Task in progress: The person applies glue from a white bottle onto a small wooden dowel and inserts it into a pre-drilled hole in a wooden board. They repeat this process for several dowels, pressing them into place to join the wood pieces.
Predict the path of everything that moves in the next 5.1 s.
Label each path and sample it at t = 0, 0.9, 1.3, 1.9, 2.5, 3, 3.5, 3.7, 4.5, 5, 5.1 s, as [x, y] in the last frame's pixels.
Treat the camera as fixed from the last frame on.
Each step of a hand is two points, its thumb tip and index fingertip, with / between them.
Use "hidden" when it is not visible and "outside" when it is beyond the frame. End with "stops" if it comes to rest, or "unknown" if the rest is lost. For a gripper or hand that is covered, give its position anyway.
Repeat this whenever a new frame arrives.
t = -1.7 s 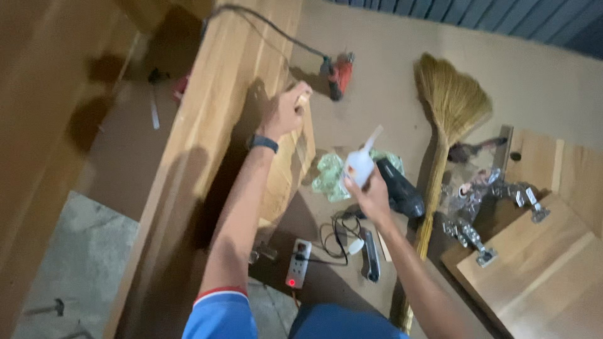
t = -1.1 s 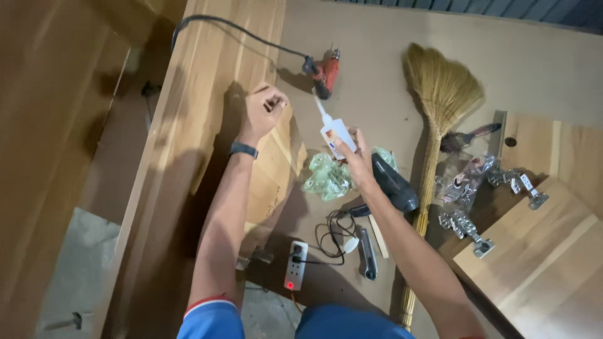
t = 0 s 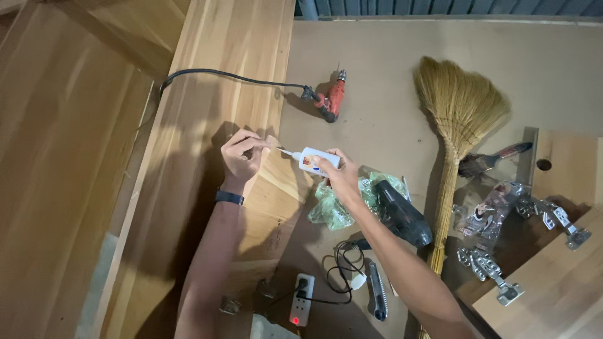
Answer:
white glue bottle: [318, 162] [317, 160] [316, 161] [317, 158] [316, 156] [311, 164] [308, 170] [307, 170] [308, 166] [312, 161] [312, 160]
left hand: [261, 141]/[269, 148] [261, 149]/[266, 151] [267, 144]/[264, 147] [265, 148]/[262, 146] [262, 150]/[259, 147] [264, 151]/[265, 153] [264, 153]/[260, 158] [261, 155]/[260, 161] [253, 156]/[255, 159] stops
right hand: [314, 159]/[320, 160] [310, 157]/[319, 158] [309, 158]/[317, 159] [311, 152]/[318, 156] [311, 151]/[319, 156] [307, 160]/[314, 163] [306, 165]/[309, 167] [303, 166]/[308, 168] [305, 162]/[310, 165] [308, 157]/[312, 161] [309, 154]/[315, 158]

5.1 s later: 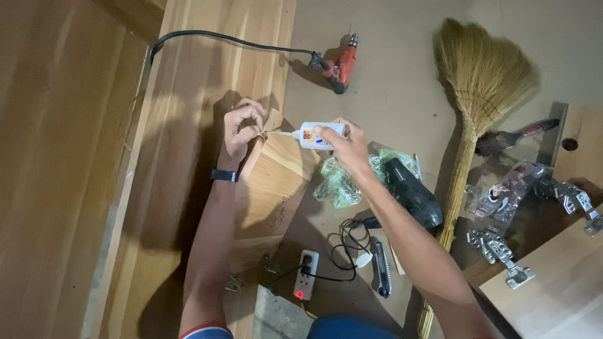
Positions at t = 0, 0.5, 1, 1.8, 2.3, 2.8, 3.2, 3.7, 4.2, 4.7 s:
white glue bottle: [320, 136] [327, 128] [329, 123] [318, 143] [323, 141] [330, 132] [324, 142] [324, 149] [327, 144] [328, 137]
left hand: [261, 130]/[261, 130] [259, 128]/[259, 125] [260, 129]/[260, 122] [263, 130]/[264, 121] [263, 130]/[264, 122] [270, 127]/[269, 128] [273, 134]/[270, 133] [278, 126]/[275, 121] [271, 136]/[282, 104] [276, 130]/[286, 109]
right hand: [317, 128]/[323, 133] [323, 123]/[330, 129] [327, 116]/[333, 122] [313, 139]/[322, 146] [318, 136]/[326, 144] [325, 124]/[333, 133] [321, 136]/[330, 142] [322, 141]/[327, 147] [324, 136]/[330, 140] [327, 128]/[334, 135]

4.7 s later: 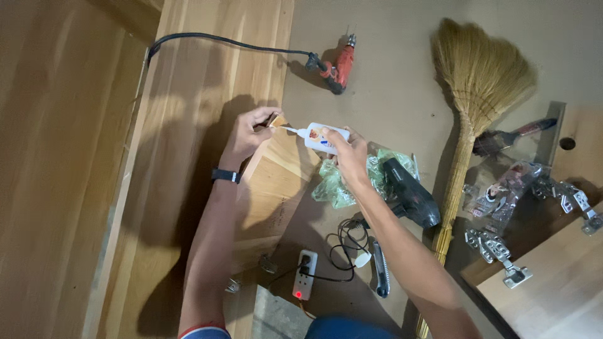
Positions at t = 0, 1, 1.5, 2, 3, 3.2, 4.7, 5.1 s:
white glue bottle: [325, 138] [330, 133] [333, 132] [347, 134] [356, 151] [354, 153] [371, 160] [363, 163]
left hand: [273, 131]/[283, 110] [278, 123]/[283, 112] [282, 121]/[285, 111] [281, 120]/[286, 112] [277, 126]/[283, 110] [279, 132]/[288, 112] [282, 161]/[291, 117] [286, 144]/[289, 113]
right hand: [324, 130]/[331, 136] [328, 125]/[333, 131] [330, 124]/[336, 129] [349, 125]/[355, 131] [358, 143]/[361, 150] [358, 144]/[361, 151] [376, 152]/[378, 156] [368, 155]/[368, 157]

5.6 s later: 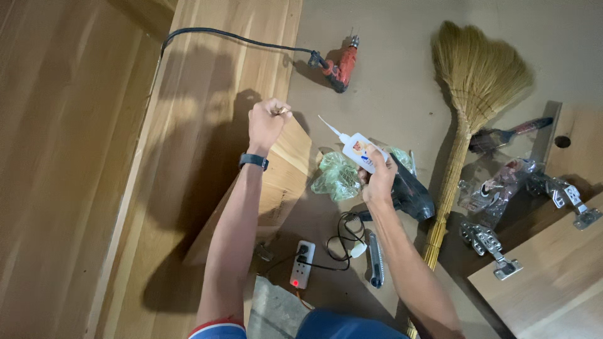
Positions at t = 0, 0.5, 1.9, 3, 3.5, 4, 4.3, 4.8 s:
white glue bottle: [364, 153] [369, 155] [396, 176] [331, 237] [293, 235] [282, 221] [284, 214] [289, 207]
wooden panel with hinges: [261, 191] [262, 191] [253, 185] [263, 188] [251, 208] [240, 208] [235, 209] [240, 202]
left hand: [289, 114]/[290, 108] [291, 117]/[296, 117] [251, 133]/[234, 117] [243, 210]/[234, 210] [232, 229]/[217, 221] [220, 231]/[205, 225] [211, 236]/[196, 223] [211, 234]/[207, 220]
right hand: [368, 147]/[369, 149] [373, 149]/[372, 151] [407, 173]/[406, 178] [331, 243]/[339, 229] [290, 232]/[297, 224] [273, 218]/[285, 206] [276, 209]/[287, 202] [283, 202]/[290, 194]

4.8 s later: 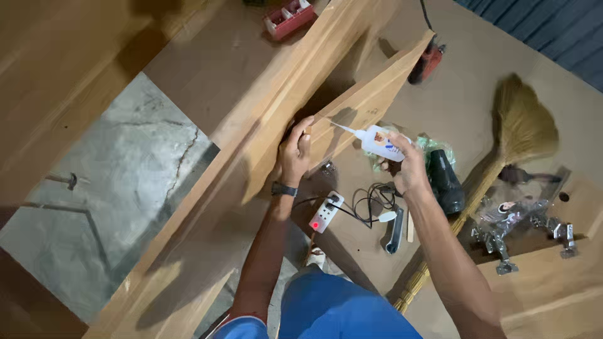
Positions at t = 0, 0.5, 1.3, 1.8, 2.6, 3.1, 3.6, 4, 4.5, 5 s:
white glue bottle: [384, 143] [383, 149] [386, 151] [374, 142] [373, 140] [373, 132] stops
left hand: [306, 132]/[313, 117] [302, 130]/[311, 116] [303, 132]/[305, 119] [303, 132]/[305, 128] [302, 132]/[305, 131] [308, 134]/[302, 127] [306, 135]/[299, 126] [306, 134]/[300, 124] [305, 134]/[301, 124] [302, 136]/[302, 131]
right hand: [389, 134]/[386, 134] [387, 140]/[382, 144] [388, 144]/[385, 146] [373, 133]/[372, 135] [369, 132]/[371, 135] [369, 127]/[371, 128] [369, 124]/[372, 126] [370, 126]/[373, 127] [368, 130]/[371, 132] [369, 131]/[372, 130]

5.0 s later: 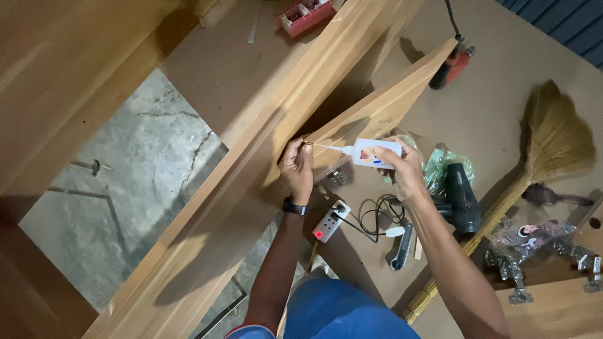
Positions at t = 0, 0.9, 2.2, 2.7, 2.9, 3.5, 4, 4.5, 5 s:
white glue bottle: [376, 153] [389, 190] [363, 190] stops
left hand: [307, 147]/[307, 142] [305, 143]/[308, 133] [311, 149]/[312, 132] [318, 160]/[316, 149] [320, 162]/[321, 157] [313, 149]/[315, 142] [313, 165]/[317, 164] [317, 150]/[321, 154] [311, 150]/[310, 145]
right hand: [377, 149]/[380, 147] [376, 198]/[387, 186] [394, 159]/[430, 144] [348, 132]/[355, 110] [347, 131]/[358, 108] [339, 127]/[352, 104] [341, 130]/[353, 106] [342, 132]/[354, 109] [341, 127]/[350, 103]

